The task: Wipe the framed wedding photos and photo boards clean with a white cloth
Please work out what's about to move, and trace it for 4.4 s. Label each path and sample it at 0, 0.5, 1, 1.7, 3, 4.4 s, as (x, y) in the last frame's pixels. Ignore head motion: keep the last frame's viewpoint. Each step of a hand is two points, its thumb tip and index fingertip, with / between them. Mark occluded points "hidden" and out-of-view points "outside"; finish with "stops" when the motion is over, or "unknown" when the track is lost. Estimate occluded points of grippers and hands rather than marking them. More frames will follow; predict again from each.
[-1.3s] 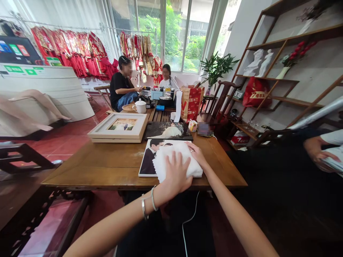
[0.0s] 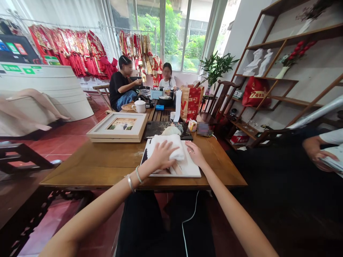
white cloth: (166, 148) (165, 157) (161, 146) (156, 161) (163, 168) (172, 156)
left hand: (174, 161)/(179, 148) (173, 171)/(180, 156) (167, 159)/(174, 147) (159, 180)/(172, 165) (169, 189)/(181, 169) (183, 171)/(186, 155)

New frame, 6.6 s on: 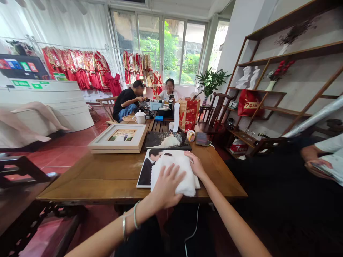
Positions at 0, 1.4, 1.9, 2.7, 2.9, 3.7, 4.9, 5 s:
white cloth: (173, 174) (163, 155) (162, 162) (157, 150) (157, 151) (153, 164) (165, 158) (165, 151)
left hand: (183, 196)/(186, 174) (169, 167)/(173, 154) (168, 177)/(174, 162) (162, 159)/(167, 150) (161, 162)/(166, 151) (156, 178)/(163, 163) (171, 171)/(176, 158) (171, 162)/(174, 151)

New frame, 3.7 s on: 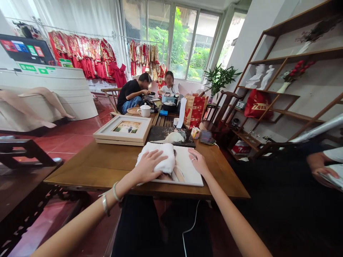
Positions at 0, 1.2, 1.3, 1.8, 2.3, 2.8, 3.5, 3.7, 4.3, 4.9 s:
white cloth: (157, 158) (170, 152) (169, 145) (176, 164) (179, 157) (181, 155) (179, 160) (175, 151) (173, 173) (177, 148)
left hand: (160, 171)/(168, 158) (174, 166)/(180, 153) (175, 158)/(179, 146) (183, 184)/(188, 166) (186, 174)/(189, 160) (189, 170)/(192, 157) (190, 176)/(190, 159) (184, 163)/(185, 151) (180, 193)/(187, 172) (182, 162)/(188, 150)
right hand: (190, 155)/(186, 151) (190, 155)/(186, 150) (190, 155)/(186, 150) (191, 157)/(186, 150) (193, 152)/(189, 147) (196, 149)/(191, 145) (193, 150)/(188, 147) (191, 154)/(188, 148) (191, 155)/(187, 149) unknown

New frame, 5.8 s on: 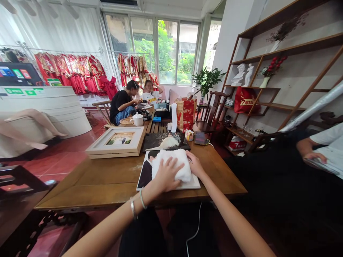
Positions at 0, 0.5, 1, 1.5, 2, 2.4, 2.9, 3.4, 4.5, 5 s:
white cloth: (171, 165) (169, 156) (170, 173) (168, 152) (166, 184) (161, 155) (158, 168) (158, 165) (151, 181) (156, 152)
left hand: (180, 182)/(184, 165) (177, 169)/(181, 156) (180, 195)/(184, 173) (176, 162)/(178, 150) (177, 208)/(182, 180) (170, 167)/(172, 153) (162, 184)/(169, 166) (162, 181)/(169, 164) (152, 202)/(166, 179) (162, 162)/(166, 151)

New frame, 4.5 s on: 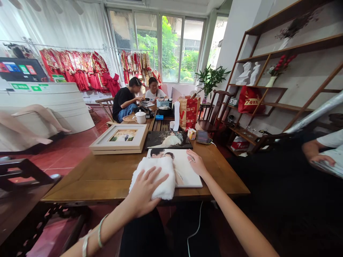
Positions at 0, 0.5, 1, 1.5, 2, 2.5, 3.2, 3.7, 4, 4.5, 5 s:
white cloth: (154, 178) (159, 149) (156, 180) (162, 151) (167, 171) (171, 160) (179, 179) (176, 167) (174, 154) (172, 163) (171, 175)
left hand: (155, 199)/(169, 176) (165, 159)/(169, 149) (156, 201)/(171, 179) (170, 162)/(173, 150) (173, 191)/(182, 170) (178, 175)/(183, 159) (197, 198)/(194, 174) (188, 187)/(190, 167) (182, 166)/(185, 153) (180, 182)/(185, 165) (180, 196)/(187, 174)

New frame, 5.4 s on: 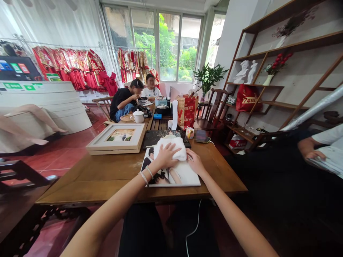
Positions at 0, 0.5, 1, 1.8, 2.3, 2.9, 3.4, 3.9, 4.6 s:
white cloth: (170, 149) (168, 168) (166, 159) (161, 178) (159, 151) (149, 173) (154, 159) (156, 151) (162, 171)
left hand: (177, 161)/(181, 149) (176, 188)/(183, 169) (173, 174)/(179, 159) (163, 200)/(177, 176) (164, 161)/(170, 149) (150, 193)/(164, 173) (160, 174)/(168, 159) (163, 162)/(168, 150) (167, 187)/(177, 168)

